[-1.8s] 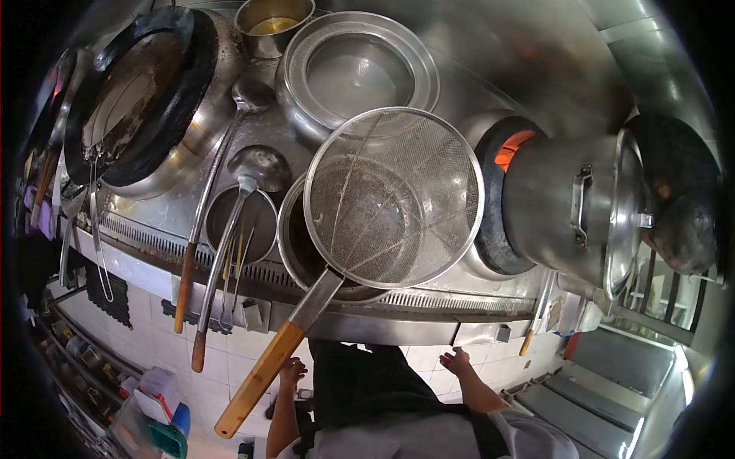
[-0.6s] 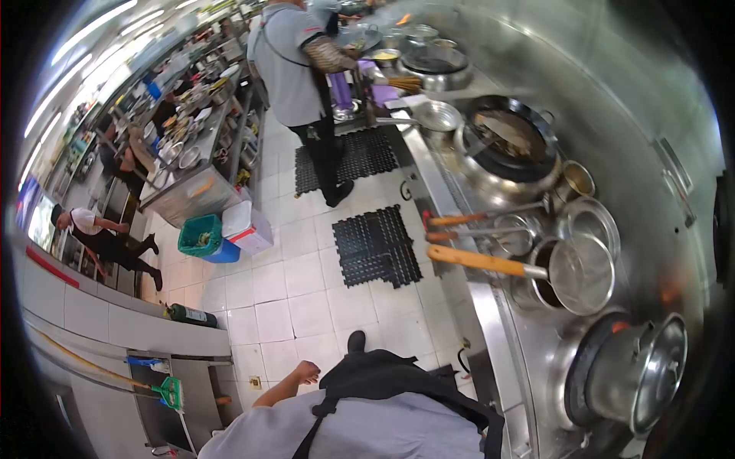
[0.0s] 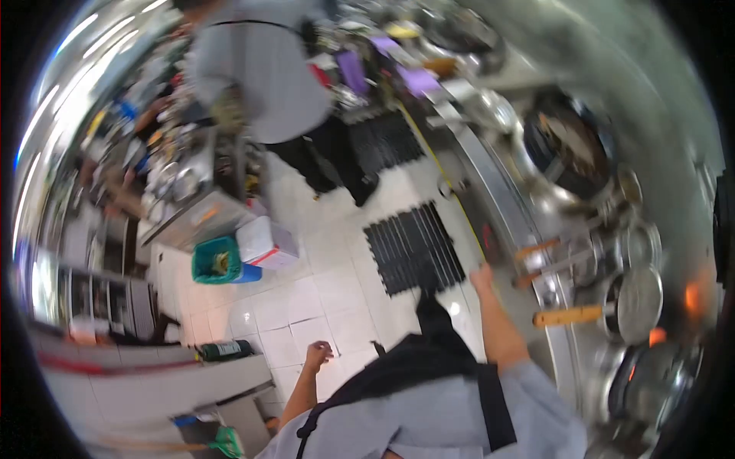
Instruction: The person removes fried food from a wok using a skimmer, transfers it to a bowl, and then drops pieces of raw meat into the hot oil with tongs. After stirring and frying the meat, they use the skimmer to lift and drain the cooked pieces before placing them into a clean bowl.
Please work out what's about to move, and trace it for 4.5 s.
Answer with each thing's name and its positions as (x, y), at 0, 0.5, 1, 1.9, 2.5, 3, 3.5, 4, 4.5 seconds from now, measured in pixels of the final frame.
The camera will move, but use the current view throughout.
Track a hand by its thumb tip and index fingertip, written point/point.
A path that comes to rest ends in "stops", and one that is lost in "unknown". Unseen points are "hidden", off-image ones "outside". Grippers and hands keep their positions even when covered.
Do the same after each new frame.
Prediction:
wire mesh skimmer with metal handle: (574, 149) (574, 149) (574, 149) (571, 143) (565, 147) (605, 148) (587, 153) (571, 143) (579, 149)
left hand: (329, 346)/(331, 345) (324, 309)/(324, 309) (363, 209)/(364, 209) (413, 195)/(411, 199) (408, 203)/(408, 205) (392, 204)/(391, 206) (395, 197)/(395, 199) (389, 201)/(390, 204) (438, 115)/(440, 124)
right hand: (469, 272)/(480, 263) (477, 242)/(485, 238) (453, 222)/(456, 221) (537, 204)/(543, 202) (537, 183)/(564, 173) (591, 193)/(601, 186) (575, 173)/(572, 174) (568, 170)/(566, 168) (565, 172)/(563, 170)

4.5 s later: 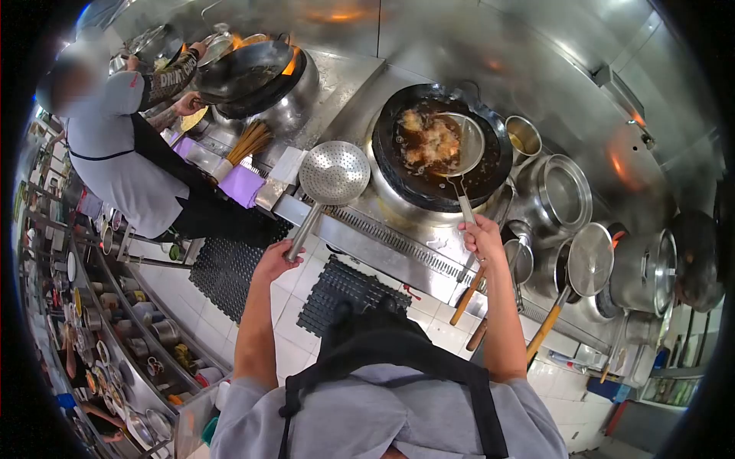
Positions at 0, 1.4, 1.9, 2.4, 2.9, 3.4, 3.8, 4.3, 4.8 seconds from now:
wire mesh skimmer with metal handle: (455, 145) (423, 140) (487, 117) (451, 133) (426, 131) (501, 106) (527, 138) stops
perforated steel ladle: (334, 173) (351, 172) (343, 180) (345, 170) (345, 159) (338, 169) (337, 173) stops
batch of golden fried pieces: (430, 140) (405, 148) (337, 184) (338, 173) (337, 161) (334, 170) stops
left hand: (288, 240)/(296, 244) (333, 259)/(333, 258) (324, 266)/(325, 267) (325, 256)/(323, 257) (314, 240)/(315, 240) (311, 244)/(313, 241) (287, 246)/(294, 247) (307, 346)/(308, 347) (305, 242)/(315, 241)
right hand: (467, 228)/(463, 227) (463, 260)/(457, 246) (507, 238)/(508, 218) (465, 215)/(462, 215) (445, 249)/(440, 235) (509, 221)/(511, 203) (546, 200)/(549, 185) (548, 293)/(542, 297) (471, 267)/(474, 254)

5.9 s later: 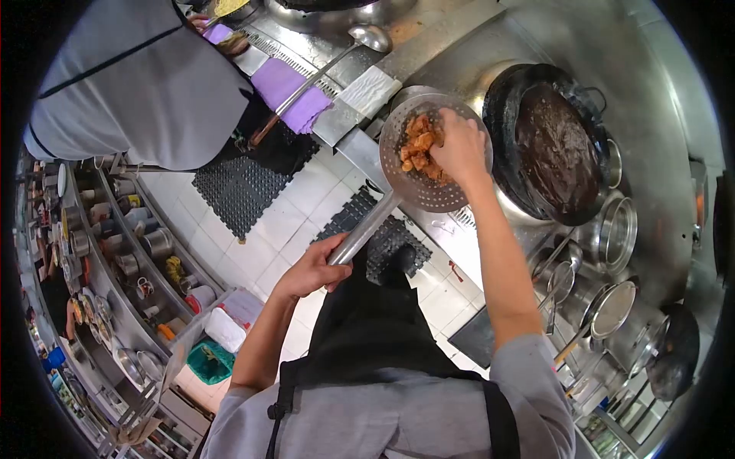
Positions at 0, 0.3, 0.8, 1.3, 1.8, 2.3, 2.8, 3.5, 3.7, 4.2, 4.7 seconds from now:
perforated steel ladle: (435, 153) (430, 143) (426, 122) (432, 128) (432, 128) (283, 220) (115, 352) (109, 344) (169, 296) (403, 137) (421, 123)
batch of golden fried pieces: (421, 148) (431, 147) (426, 126) (435, 134) (435, 134) (270, 236) (114, 355) (136, 369) (136, 369) hidden hidden
small steel bowl: hidden hidden hidden hidden hidden (148, 373) (152, 375) (169, 380) (179, 371) (279, 341) (395, 329)
battered raw meat pieces: hidden hidden hidden hidden hidden (152, 373) (155, 374) (171, 378) (181, 370) (283, 340) (400, 328)
left hand: (350, 272)/(361, 245) (353, 260)/(363, 234) (384, 225)/(388, 213) (435, 109)/(441, 104) (315, 261)/(313, 249) (195, 361)/(197, 359) (169, 373)/(169, 371) (192, 379)/(191, 376) (199, 374)/(199, 369) (260, 341)/(263, 334) (346, 324)/(352, 315)
right hand: (440, 145)/(447, 111) (461, 128)/(475, 95) (418, 219)/(424, 225) (409, 272)/(405, 265) (419, 231)/(417, 222) (330, 369)/(334, 341) (144, 371)/(142, 364) (142, 360)/(137, 353) (202, 358)/(200, 346) (383, 272)/(384, 254) (459, 245)/(462, 242)

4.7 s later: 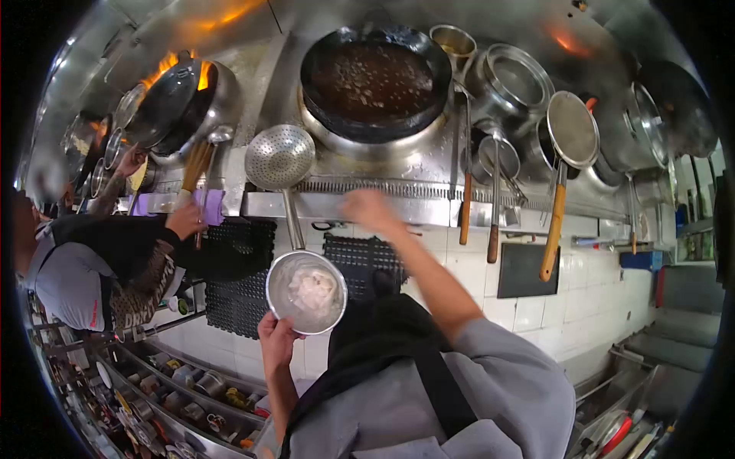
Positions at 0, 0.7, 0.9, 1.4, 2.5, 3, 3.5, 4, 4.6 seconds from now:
small steel bowl: (307, 293) (294, 215) (290, 206) (307, 170) (299, 147) (312, 133) (317, 126) (310, 125) (302, 126)
battered raw meat pieces: (311, 290) (295, 219) (288, 209) (302, 172) (296, 154) (314, 141) (319, 135) (306, 133) (303, 136)
steel tongs: (513, 186) (513, 203) (482, 206) (365, 199) (389, 145) (400, 109) (437, 68) (372, 121) (390, 67)
left hand: (288, 317)/(291, 308) (291, 233)/(294, 229) (291, 221)/(294, 221) (308, 190)/(306, 196) (300, 168)/(307, 169) (307, 155)/(313, 157) (308, 147)/(314, 149) (307, 145)/(308, 156) (295, 147)/(299, 152)
right hand: (351, 206)/(357, 203) (508, 224)/(515, 221) (489, 251)/(494, 235) (408, 227)/(402, 205) (428, 154)/(418, 133) (458, 139)/(450, 117) (468, 85)/(468, 74) (424, 140)/(413, 119) (417, 78)/(417, 69)

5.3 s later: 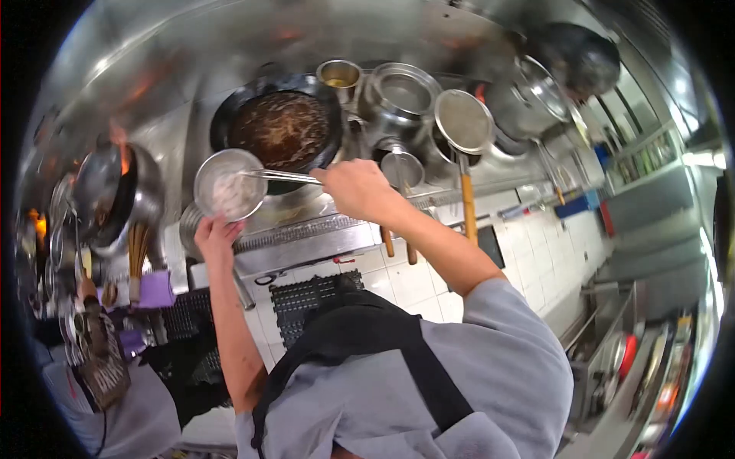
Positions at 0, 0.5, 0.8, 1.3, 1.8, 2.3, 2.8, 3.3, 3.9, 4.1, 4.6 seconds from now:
small steel bowl: (231, 185) (248, 174) (243, 190) (226, 198) (230, 186) (237, 185) (228, 189) (226, 191) (225, 193) (226, 192) (223, 185)
battered raw meat pieces: (233, 192) (249, 181) (245, 199) (224, 205) (230, 195) (233, 192) (230, 197) (225, 200) (226, 199) (227, 200) (223, 191)
steel tongs: (287, 177) (308, 89) (291, 109) (276, 189) (312, 117) (298, 173) (289, 140) (292, 158) (305, 135) (330, 134) (271, 165)
left hand: (220, 212)/(223, 213) (236, 198)/(238, 197) (231, 215)/(234, 216) (221, 223)/(225, 226) (223, 207)/(228, 209) (229, 209)/(233, 215) (220, 210)/(226, 212) (219, 214)/(224, 218) (216, 213)/(222, 215) (217, 214)/(224, 217) (215, 206)/(221, 210)
right hand: (332, 188)/(320, 174) (352, 111)/(345, 94) (317, 116)/(314, 105) (314, 185)/(304, 169) (357, 136)/(350, 120) (335, 178)/(324, 159) (336, 153)/(327, 136) (333, 168)/(325, 150) (344, 149)/(337, 136) (352, 148)/(349, 136) (317, 177)/(306, 160)

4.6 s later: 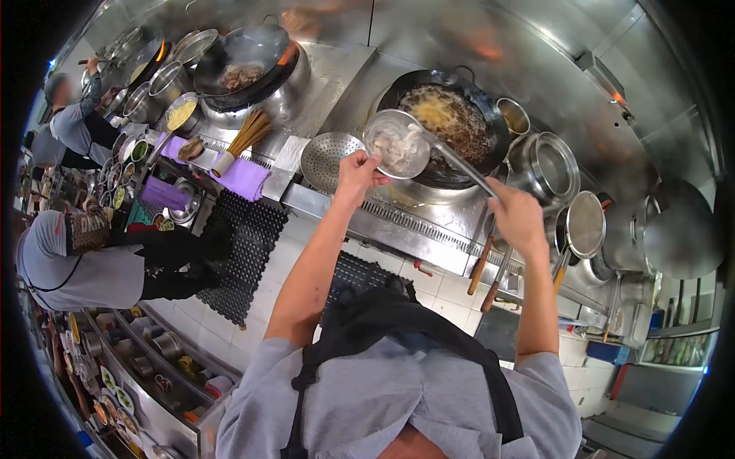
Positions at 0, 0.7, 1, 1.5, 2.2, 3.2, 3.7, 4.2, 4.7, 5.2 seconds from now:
small steel bowl: (396, 145) (410, 146) (394, 143) (419, 148) (407, 148) (425, 140) (420, 137) (393, 140) (370, 154) (388, 151)
battered raw meat pieces: (393, 149) (403, 147) (385, 147) (409, 147) (401, 151) (432, 131) hidden hidden hidden hidden
steel tongs: (462, 164) (443, 180) (487, 166) (472, 175) (477, 121) (480, 158) (505, 148) (496, 157) (482, 111) (513, 150)
left hand: (377, 156)/(379, 163) (388, 158)/(388, 166) (377, 156)/(377, 163) (396, 158)/(394, 167) (387, 161)/(390, 165) (406, 151)/(407, 155) (403, 148)/(405, 150) (373, 152)/(376, 156) (350, 168)/(354, 172) (368, 163)/(370, 168)
right hand: (493, 202)/(491, 181) (476, 211)/(474, 190) (514, 204)/(514, 186) (499, 203)/(500, 184) (492, 139)/(495, 132) (508, 196)/(508, 176) (527, 181)/(526, 166) (511, 175)/(512, 168) (500, 127)/(501, 121) (525, 168)/(530, 159)

